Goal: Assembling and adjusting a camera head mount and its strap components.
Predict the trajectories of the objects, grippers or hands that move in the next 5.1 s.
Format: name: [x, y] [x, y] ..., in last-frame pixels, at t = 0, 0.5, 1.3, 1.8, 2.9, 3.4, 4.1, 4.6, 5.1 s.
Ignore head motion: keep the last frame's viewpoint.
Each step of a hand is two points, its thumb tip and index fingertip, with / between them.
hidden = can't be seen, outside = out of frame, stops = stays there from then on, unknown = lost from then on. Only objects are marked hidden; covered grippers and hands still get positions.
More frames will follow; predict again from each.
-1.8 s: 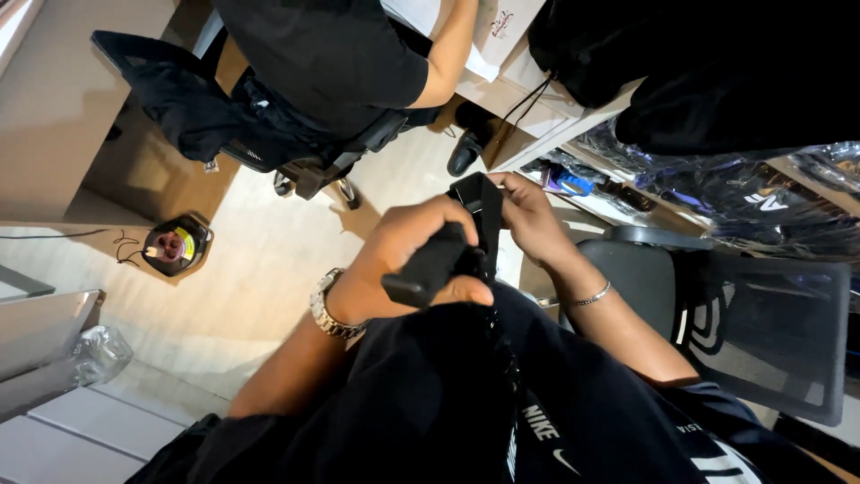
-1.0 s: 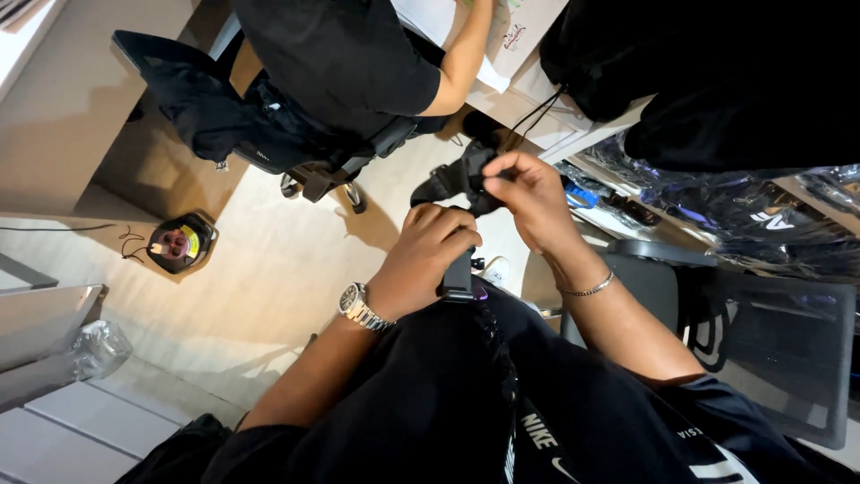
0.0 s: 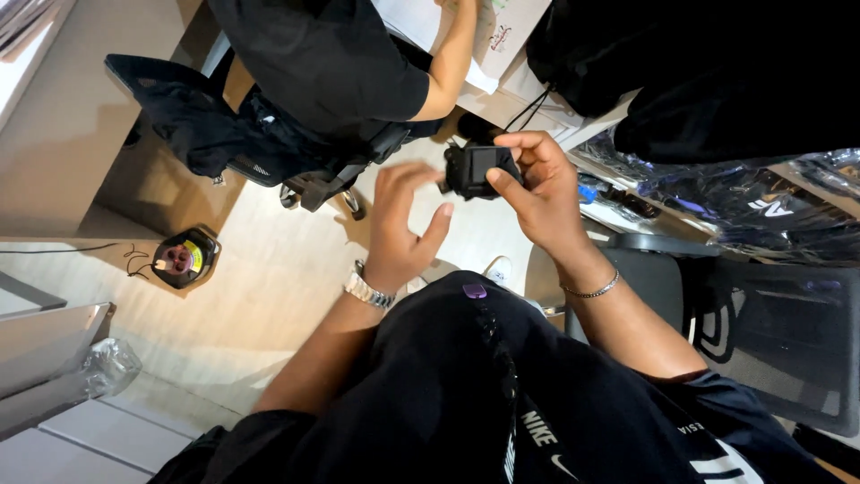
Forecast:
black head strap with phone clamp mount: [478, 171] [476, 202] [471, 205] [487, 212] [607, 248] [555, 332] [522, 336] [524, 378] [518, 388]
left hand: [447, 206]/[437, 175] [470, 203]/[472, 192] [457, 196]/[457, 198] [475, 211]/[469, 213] [602, 255]/[593, 252] [554, 338]/[539, 337] [519, 358]/[505, 346] [529, 394]/[506, 371] [515, 395]/[477, 416]
right hand: [490, 174]/[500, 143] [482, 204]/[492, 190] [477, 210]/[484, 179] [486, 231]/[493, 192] [607, 243]/[608, 230] [565, 331]/[562, 319] [543, 330]/[513, 305] [532, 368]/[503, 350] [524, 382]/[494, 375]

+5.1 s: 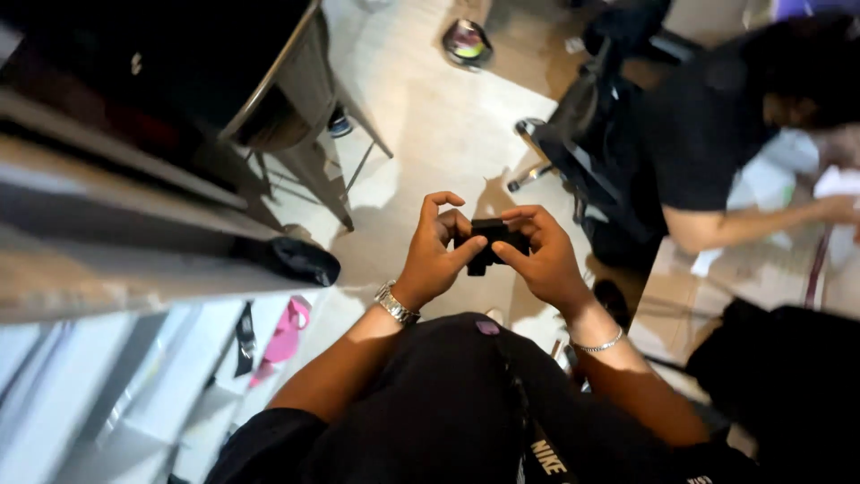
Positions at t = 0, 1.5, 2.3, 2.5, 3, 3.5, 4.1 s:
black head strap with phone clamp mount: [489, 243] [442, 232] [467, 293] [464, 334] [441, 359] [427, 296] [435, 289]
left hand: [481, 241]/[462, 204] [439, 226]/[443, 223] [466, 304]/[473, 301] [457, 335]/[466, 334] [406, 352]/[413, 355] [375, 283]/[381, 286] [424, 282]/[427, 277]
right hand: [497, 247]/[502, 218] [443, 249]/[449, 232] [466, 291]/[472, 278] [467, 337]/[475, 323] [454, 379]/[448, 360] [454, 314]/[462, 300] [438, 301]/[434, 290]

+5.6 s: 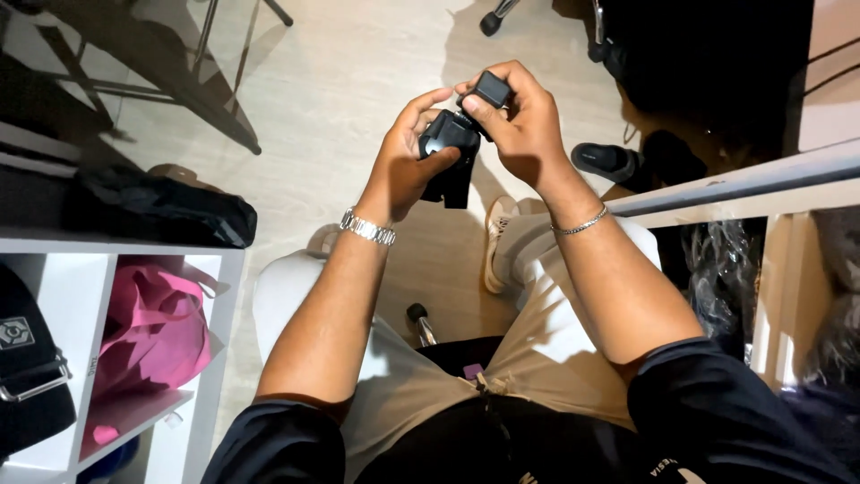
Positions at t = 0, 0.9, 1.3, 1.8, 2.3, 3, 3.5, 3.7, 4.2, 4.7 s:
black head strap with phone clamp mount: [460, 137] [487, 176] [452, 172] [427, 180] [434, 181] [438, 182] [462, 136] [461, 137] [444, 159] [443, 162]
left hand: [459, 156]/[451, 92] [482, 195]/[486, 166] [447, 185]/[451, 130] [426, 187]/[428, 138] [417, 186]/[429, 139] [420, 171]/[424, 144] [420, 158]/[408, 134] [431, 161]/[428, 146] stops
right hand: [470, 101]/[477, 88] [528, 92]/[518, 118] [484, 103]/[498, 80] [442, 148]/[441, 133] [462, 126]/[459, 129] [450, 169]/[445, 138] [480, 117]/[483, 112] [470, 123]/[472, 120] [454, 143]/[454, 131] [451, 143]/[455, 136]

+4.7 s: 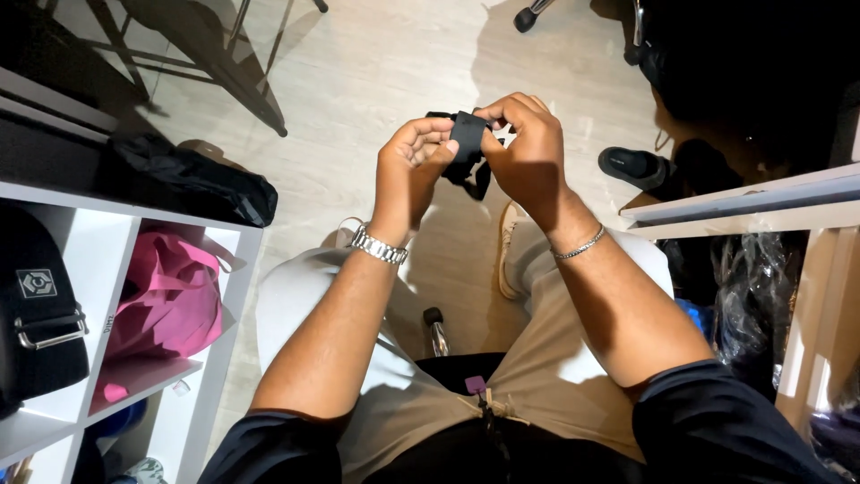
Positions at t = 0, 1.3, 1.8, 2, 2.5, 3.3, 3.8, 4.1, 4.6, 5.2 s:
black head strap with phone clamp mount: [466, 148] [449, 148] [449, 154] [449, 156] [452, 159] [457, 162] [459, 162] [459, 162] [456, 151] [447, 153]
left hand: [454, 143]/[452, 126] [441, 141]/[449, 114] [428, 130]/[447, 117] [428, 128]/[448, 117] [436, 143]/[453, 121] [450, 152]/[460, 131] [454, 154]/[461, 132] [453, 153]/[460, 131] [438, 148]/[444, 123] [408, 142]/[416, 126]
right hand: [476, 128]/[481, 121] [468, 139]/[464, 118] [467, 147]/[456, 114] [467, 146]/[454, 116] [468, 139]/[452, 123] [475, 138]/[471, 111] [479, 121]/[481, 123] [480, 120]/[481, 120] [495, 135]/[474, 109] [483, 124]/[489, 85]

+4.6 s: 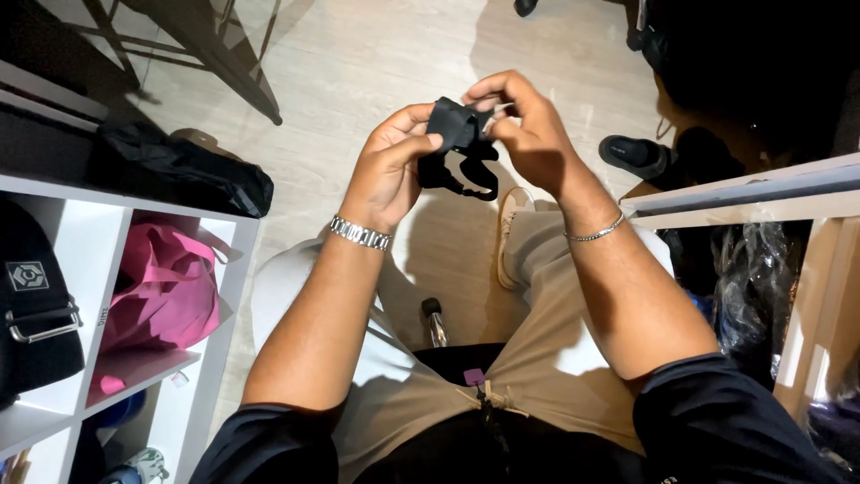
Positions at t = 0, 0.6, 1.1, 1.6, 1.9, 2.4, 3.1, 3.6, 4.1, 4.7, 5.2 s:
black head strap with phone clamp mount: [456, 140] [445, 142] [463, 126] [468, 120] [465, 127] [459, 122] [474, 134] [479, 137] [474, 145] [458, 143] [454, 136]
left hand: [436, 137]/[443, 110] [406, 131]/[414, 114] [423, 150]/[428, 135] [428, 112]/[437, 122] [448, 131]/[455, 134] [437, 128]/[445, 130] [458, 144]/[454, 150] [445, 125]/[462, 143] [444, 122]/[453, 123] [436, 120]/[461, 124] [456, 130]/[447, 110]
right hand: [495, 123]/[474, 96] [483, 112]/[489, 71] [491, 96]/[494, 89] [494, 98]/[510, 83] [474, 107]/[497, 97] [481, 109]/[487, 94] [493, 86]/[491, 96] [496, 82]/[494, 105] [489, 96]/[489, 124] [480, 100]/[477, 97] [465, 122]/[464, 118]

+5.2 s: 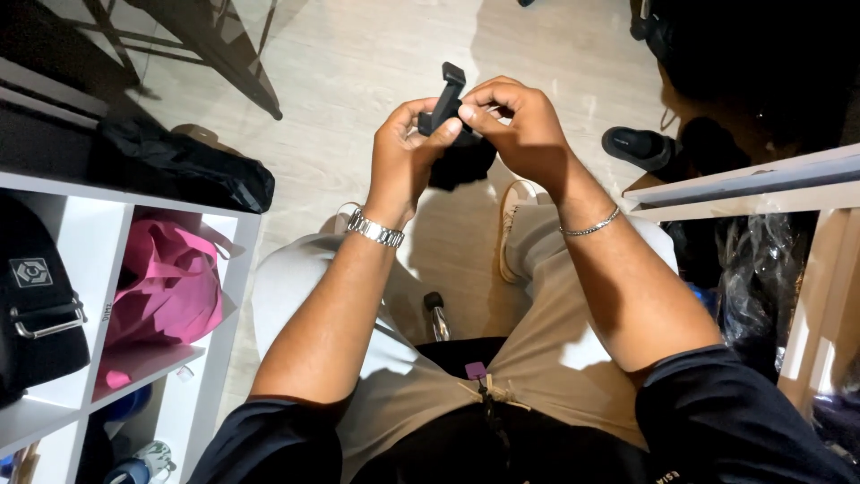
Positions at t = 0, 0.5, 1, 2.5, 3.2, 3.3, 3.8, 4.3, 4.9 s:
black head strap with phone clamp mount: [453, 129] [462, 147] [452, 113] [466, 131] [461, 131] [460, 135] [456, 131] [461, 157] [451, 171]
left hand: [456, 122]/[446, 102] [439, 113]/[452, 108] [461, 132]/[440, 98] [443, 130]/[451, 99] [434, 123]/[434, 130] [436, 124]/[436, 131] [432, 120]/[430, 130] [461, 170]/[457, 129] [409, 152]/[429, 145]
right hand: [465, 114]/[464, 110] [465, 111]/[470, 119] [471, 104]/[473, 68] [457, 148]/[472, 112] [436, 157]/[456, 124] [434, 156]/[458, 123] [435, 156]/[456, 123] [517, 108]/[496, 113] [508, 107]/[484, 132]

